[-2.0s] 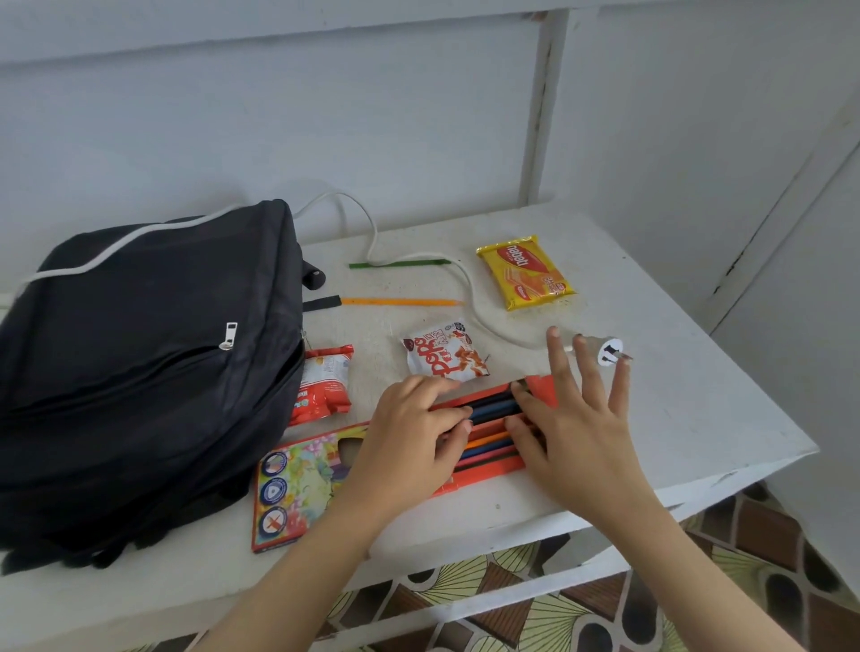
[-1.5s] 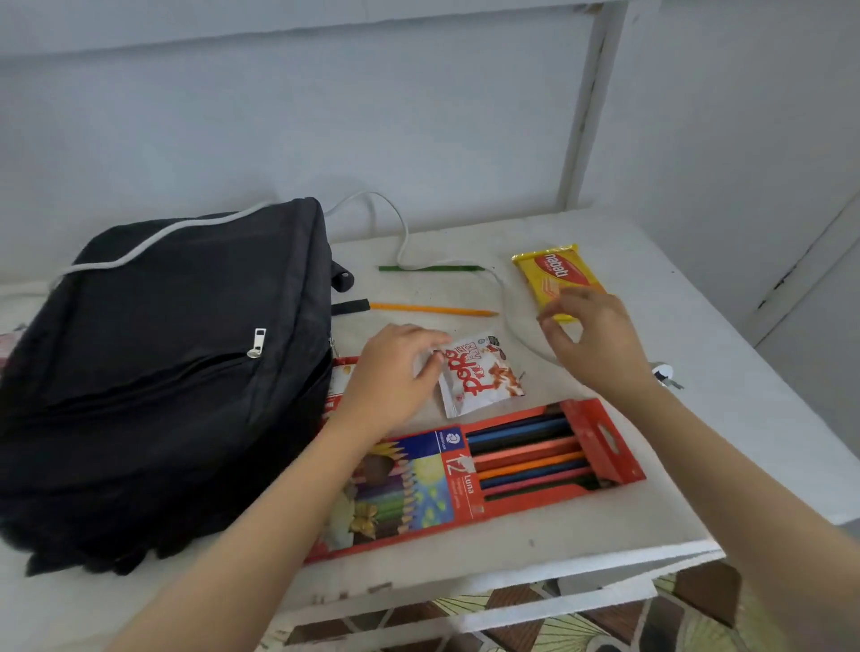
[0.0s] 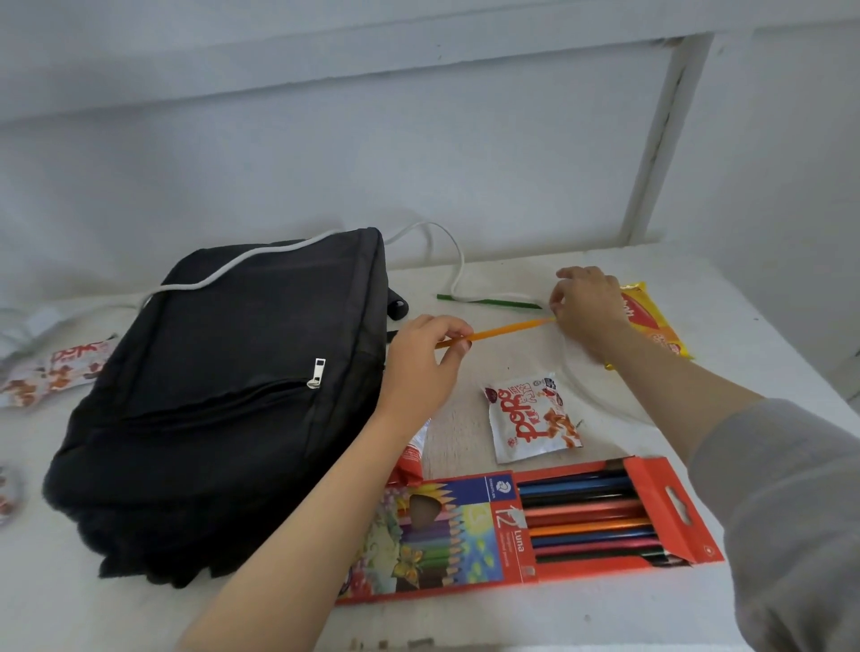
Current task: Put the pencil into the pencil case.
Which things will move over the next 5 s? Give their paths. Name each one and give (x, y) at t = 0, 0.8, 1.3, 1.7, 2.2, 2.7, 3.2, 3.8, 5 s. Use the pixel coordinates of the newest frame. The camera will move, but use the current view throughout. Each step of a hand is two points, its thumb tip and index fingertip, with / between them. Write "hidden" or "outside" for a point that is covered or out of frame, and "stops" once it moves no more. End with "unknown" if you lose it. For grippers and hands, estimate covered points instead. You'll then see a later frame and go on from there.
orange-yellow pencil: (494, 331) (546, 377) (605, 440) (618, 443) (640, 443) (640, 504) (629, 516) (643, 529) (609, 598)
green pencil: (489, 301) (671, 421) (708, 556) (742, 568) (704, 535) (681, 538) (665, 558) outside outside
red colored-pencil box: (500, 530) (500, 530) (500, 530) (500, 530) (500, 530) (489, 532) (486, 514) (477, 518) (467, 519)
left hand: (465, 338)/(473, 330) (536, 396)/(544, 384) (581, 451)/(587, 439) (578, 455)/(587, 444) (576, 454)/(590, 440) (583, 482)/(599, 464) (560, 501)/(567, 483) (602, 580)/(595, 471) (595, 576)/(606, 495)
right hand: (555, 297)/(553, 297) (758, 312)/(748, 318) (751, 418)/(750, 407) (762, 428)/(764, 420) (643, 518)/(726, 424) (706, 515)/(721, 465) (703, 514)/(689, 485) (689, 517)/(673, 481) (663, 537)/(641, 465)

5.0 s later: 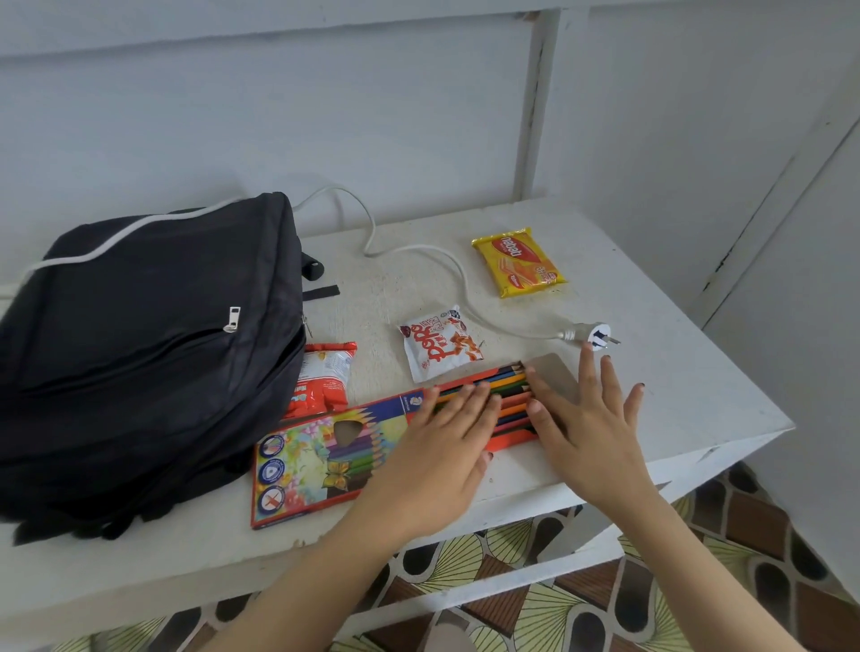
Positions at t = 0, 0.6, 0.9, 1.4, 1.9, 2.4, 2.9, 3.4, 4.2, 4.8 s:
red colored-pencil box: (395, 441) (403, 441) (402, 448) (404, 449) (404, 455) (420, 453) (425, 450) (420, 449) (417, 449) (411, 449)
left hand: (491, 443)/(498, 384) (456, 468)/(415, 368) (443, 483)/(421, 373) (429, 492)/(423, 391) (423, 507)/(438, 429) (461, 502)/(466, 421) (473, 490)/(480, 412) (455, 506)/(465, 417) (441, 491)/(446, 409) (421, 500)/(404, 383)
right hand: (536, 400)/(525, 361) (535, 404)/(516, 369) (570, 404)/(540, 385) (544, 472)/(516, 409) (560, 497)/(523, 435) (535, 500)/(501, 441) (512, 490)/(479, 440) (510, 489)/(478, 415) (485, 485)/(468, 372) (490, 478)/(474, 373)

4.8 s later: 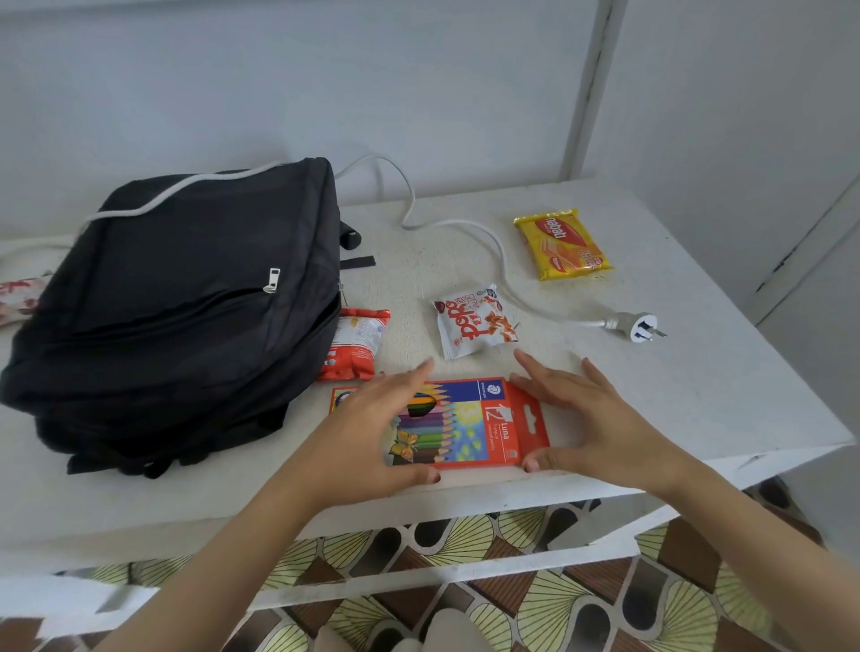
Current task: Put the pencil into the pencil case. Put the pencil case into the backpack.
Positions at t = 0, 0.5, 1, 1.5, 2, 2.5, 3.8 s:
red colored-pencil box: (438, 423) (437, 425) (423, 423) (374, 377) (344, 307) (288, 281) (304, 306)
left hand: (446, 475)/(437, 357) (446, 476)/(420, 339) (428, 488)/(431, 355) (369, 429)/(385, 304) (185, 416)/(198, 310) (130, 288)/(142, 255) (141, 293)/(165, 247)
right hand: (518, 460)/(509, 354) (510, 461)/(499, 357) (483, 491)/(450, 391) (419, 436)/(397, 350) (360, 382)/(379, 312) (288, 356)/(326, 292) (269, 360)/(333, 324)

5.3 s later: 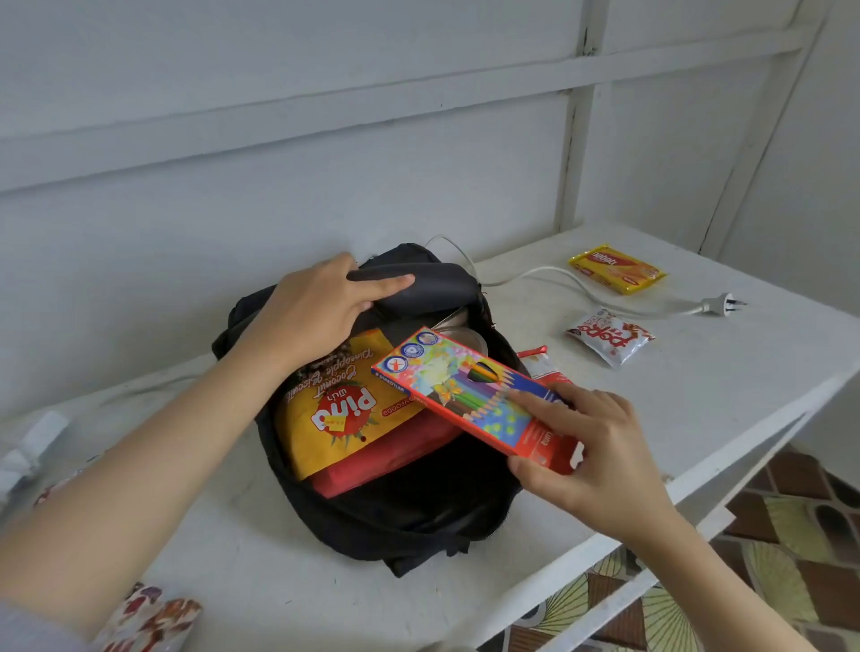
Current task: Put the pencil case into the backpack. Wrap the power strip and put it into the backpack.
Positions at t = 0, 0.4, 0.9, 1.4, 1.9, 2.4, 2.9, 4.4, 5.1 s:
red colored-pencil box: (473, 395) (436, 348) (438, 346) (434, 347) (422, 341) (422, 329) (418, 326) hidden hidden
black backpack: (379, 406) (380, 404) (396, 406) (398, 407) (399, 408) (404, 408) (402, 407) (401, 402) (375, 354)
left hand: (370, 293)/(412, 266) (375, 296)/(411, 268) (374, 302)/(410, 269) (370, 303)/(408, 274) (367, 305)/(406, 277) (365, 299)/(405, 273) (363, 304)/(402, 273) (318, 404)/(325, 374) outside
right hand: (510, 452)/(508, 397) (420, 376)/(447, 329) (416, 422)/(420, 359) (411, 394)/(426, 344) (413, 376)/(431, 357) (392, 374)/(402, 329) (388, 377)/(402, 336) (432, 348)/(419, 337) (119, 372)/(114, 363)

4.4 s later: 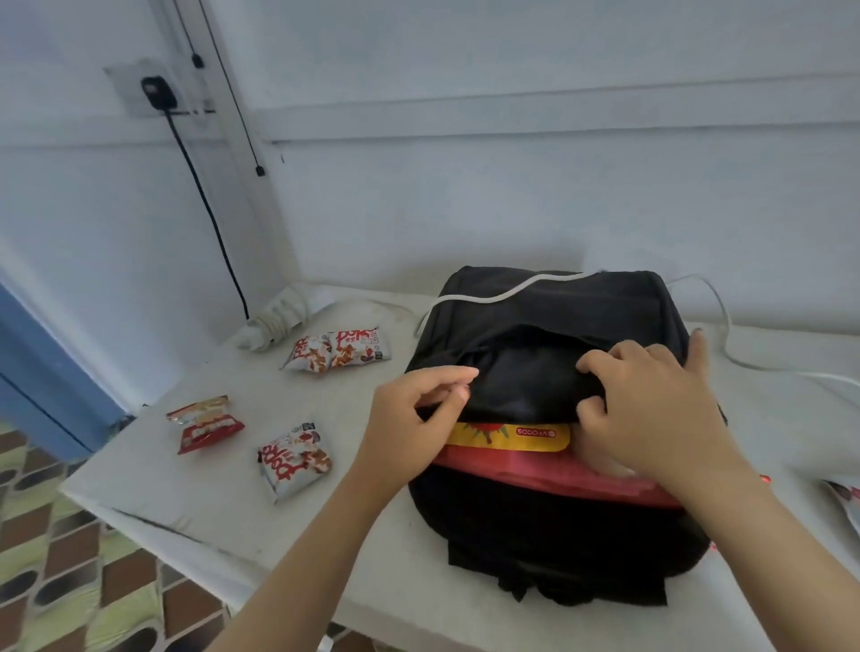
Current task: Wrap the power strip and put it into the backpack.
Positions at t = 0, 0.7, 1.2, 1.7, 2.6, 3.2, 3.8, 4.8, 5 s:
black backpack: (558, 423) (541, 360) stops
white power strip with cord: (275, 320) (275, 320) (288, 309) (271, 259) (191, 237) (191, 237) (219, 255) (215, 251) (198, 247)
left hand: (460, 386)/(478, 366) (269, 329)/(236, 290) (289, 330)/(253, 290) (253, 287)/(199, 233) (233, 278)/(153, 228) (228, 285)/(154, 229) (245, 298)/(190, 248) (237, 292)/(201, 258) (221, 285)/(185, 255)
right hand: (596, 397)/(590, 379) (366, 286)/(368, 278) (367, 299)/(371, 288) (330, 269)/(321, 264) (214, 255)/(202, 195) (198, 284)/(174, 235) (250, 281)/(224, 241) (272, 273)/(259, 245) (273, 278)/(278, 297)

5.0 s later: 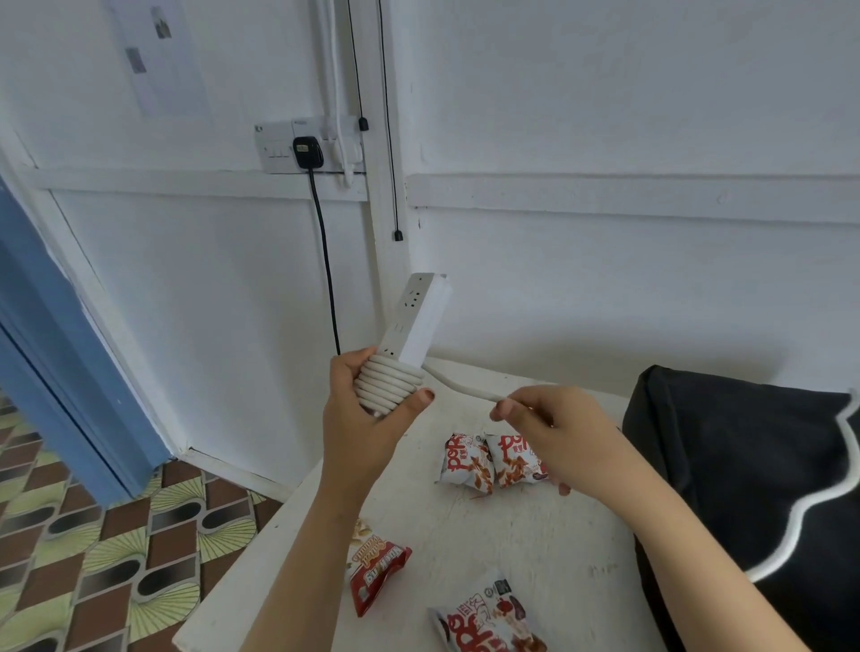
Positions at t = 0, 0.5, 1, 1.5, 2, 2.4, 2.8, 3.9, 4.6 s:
white power strip with cord: (403, 344) (413, 338) (505, 356) (577, 330) (819, 355) outside outside outside outside
left hand: (433, 397)/(380, 350) (440, 385)/(392, 329) (518, 406)/(464, 335) (575, 387)/(526, 305) (768, 425)/(710, 280) outside outside outside/(844, 380) outside/(825, 446)
right hand: (498, 394)/(491, 414) (517, 414)/(540, 451) (570, 364)/(578, 394) (673, 400)/(728, 443) outside outside outside outside outside

